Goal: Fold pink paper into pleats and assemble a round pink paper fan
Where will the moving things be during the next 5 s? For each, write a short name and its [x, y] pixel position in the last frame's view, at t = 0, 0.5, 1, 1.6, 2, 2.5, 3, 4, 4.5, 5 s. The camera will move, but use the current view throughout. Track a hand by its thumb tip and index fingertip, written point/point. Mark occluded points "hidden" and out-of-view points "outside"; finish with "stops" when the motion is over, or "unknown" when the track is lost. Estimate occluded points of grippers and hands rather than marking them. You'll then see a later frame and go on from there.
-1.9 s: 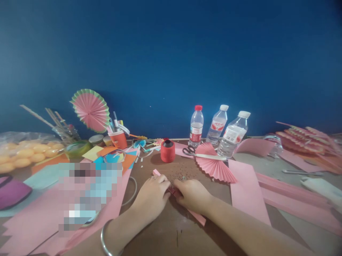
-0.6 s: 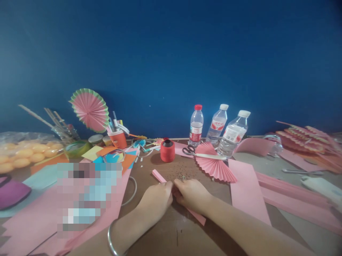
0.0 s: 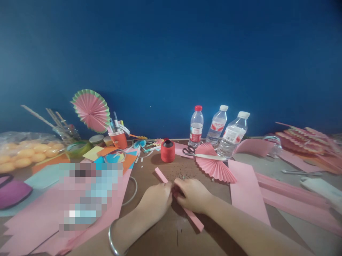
pleated pink paper strip: [176, 195] [175, 193] [176, 193] [175, 190] [173, 190] [173, 194] [169, 202] [164, 208] [161, 204] [156, 189]
white-handled craft knife: [207, 156] [207, 156] [207, 156] [207, 156] [207, 156] [207, 156] [207, 156] [207, 156] [202, 156] [184, 168]
left hand: [168, 192]/[171, 194] [168, 191]/[167, 194] [163, 194]/[162, 202] [163, 187]/[165, 194] [168, 185]/[172, 188] [170, 197]/[172, 179] [169, 191]/[172, 185] [179, 198]/[181, 191] [175, 186]/[176, 178] [162, 173]/[160, 165]
right hand: [179, 192]/[179, 190] [177, 190]/[180, 191] [178, 190]/[180, 194] [181, 187]/[180, 188] [177, 189]/[175, 192] [173, 184]/[174, 189] [178, 175]/[180, 179] [193, 154]/[191, 158] [207, 156]/[205, 158] [193, 169]/[182, 164]

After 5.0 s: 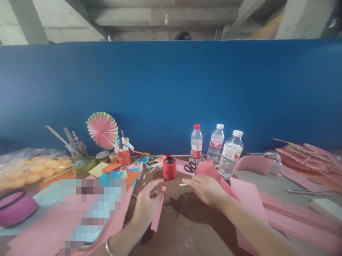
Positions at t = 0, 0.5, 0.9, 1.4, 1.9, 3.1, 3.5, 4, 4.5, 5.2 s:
pleated pink paper strip: [159, 208] [160, 211] [160, 211] [161, 212] [161, 213] [159, 211] [159, 209] [160, 210] [163, 221] [173, 190]
white-handled craft knife: [186, 185] [186, 185] [185, 187] [185, 188] [183, 190] [179, 192] [180, 192] [183, 185] [190, 186] [215, 190]
left hand: [165, 190]/[163, 182] [167, 191]/[167, 184] [167, 192]/[168, 185] [167, 193]/[168, 186] [167, 194]/[169, 187] [167, 194]/[167, 192] [167, 193]/[166, 193] [169, 195]/[169, 195] [174, 200]/[167, 174] [171, 198]/[164, 176]
right hand: [195, 187]/[184, 181] [195, 188]/[184, 183] [195, 188]/[183, 184] [190, 190]/[183, 183] [188, 190]/[183, 185] [186, 193]/[179, 189] [186, 192]/[180, 188] [192, 189]/[185, 182] [193, 188]/[192, 187] [188, 182]/[188, 180]

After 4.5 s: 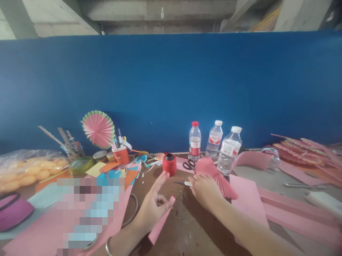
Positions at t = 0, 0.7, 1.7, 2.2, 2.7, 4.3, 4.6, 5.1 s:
pleated pink paper strip: [162, 220] [172, 188] [170, 190] [170, 191] [162, 211] [182, 186] [184, 189] [186, 199]
left hand: [173, 198]/[165, 173] [169, 196]/[162, 175] [167, 198]/[163, 184] [164, 195]/[161, 193] [177, 224]/[173, 200] [142, 180]/[149, 178] [121, 160]/[124, 160] [119, 168]/[120, 169]
right hand: [192, 185]/[191, 185] [186, 180]/[186, 178] [186, 187]/[186, 190] [183, 196]/[179, 188] [179, 210]/[175, 211] [187, 184]/[188, 181] [186, 186]/[189, 187] [190, 183]/[192, 174]

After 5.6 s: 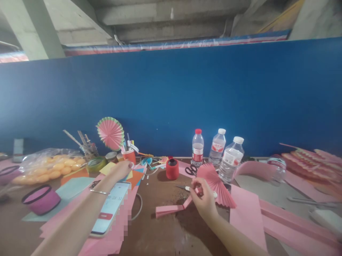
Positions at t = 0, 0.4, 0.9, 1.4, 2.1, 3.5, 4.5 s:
pleated pink paper strip: [183, 207] [181, 202] [177, 199] stops
roll of white double-sided tape: [126, 173] [156, 170] [175, 172] [178, 173] [156, 156] [165, 163] [196, 188]
left hand: [135, 168]/[133, 167] [150, 169]/[153, 168] [172, 170]/[176, 165] [179, 186]/[181, 169] [155, 163]/[152, 150] [163, 179]/[171, 168] [156, 210]/[162, 202]
right hand: [193, 188]/[193, 184] [193, 188]/[188, 184] [173, 179]/[173, 166] [180, 180]/[181, 171] [176, 162]/[174, 156] [173, 173]/[169, 167] [197, 161]/[198, 154]

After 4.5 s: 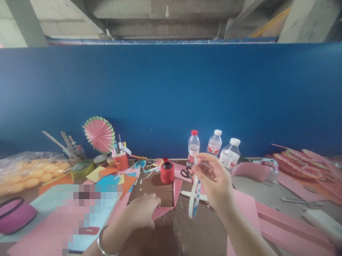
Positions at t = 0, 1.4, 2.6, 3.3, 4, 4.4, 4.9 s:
pleated pink paper strip: [173, 207] [167, 204] [174, 208] [174, 208] [170, 206] [167, 198] [167, 199]
roll of white double-sided tape: [194, 198] [195, 235] [171, 239] [173, 239] [169, 239] [162, 228] [161, 227]
left hand: [150, 220]/[156, 211] [160, 186]/[163, 176] [167, 184]/[167, 180] [167, 186]/[168, 181] [164, 185]/[166, 184] [158, 178]/[157, 175] [159, 180]/[159, 176]
right hand: [195, 168]/[196, 159] [173, 186]/[174, 176] [170, 187]/[172, 190] [169, 188]/[172, 191] [165, 190]/[168, 192] [164, 192]/[165, 203] [165, 190]/[166, 202]

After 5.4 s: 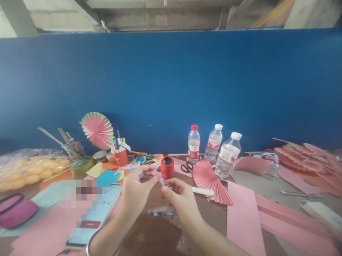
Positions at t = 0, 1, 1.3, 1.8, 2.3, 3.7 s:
roll of white double-sided tape: [162, 212] [175, 228] [175, 229] [172, 228] [171, 224] [164, 221]
left hand: [158, 174]/[155, 169] [153, 170]/[149, 164] [154, 170]/[149, 163] [157, 172]/[152, 163] [164, 185]/[165, 181] [152, 167]/[146, 157]
right hand: [162, 188]/[163, 187] [162, 189]/[168, 200] [162, 190]/[167, 201] [161, 191]/[165, 202] [165, 187]/[168, 198] [161, 194]/[159, 202]

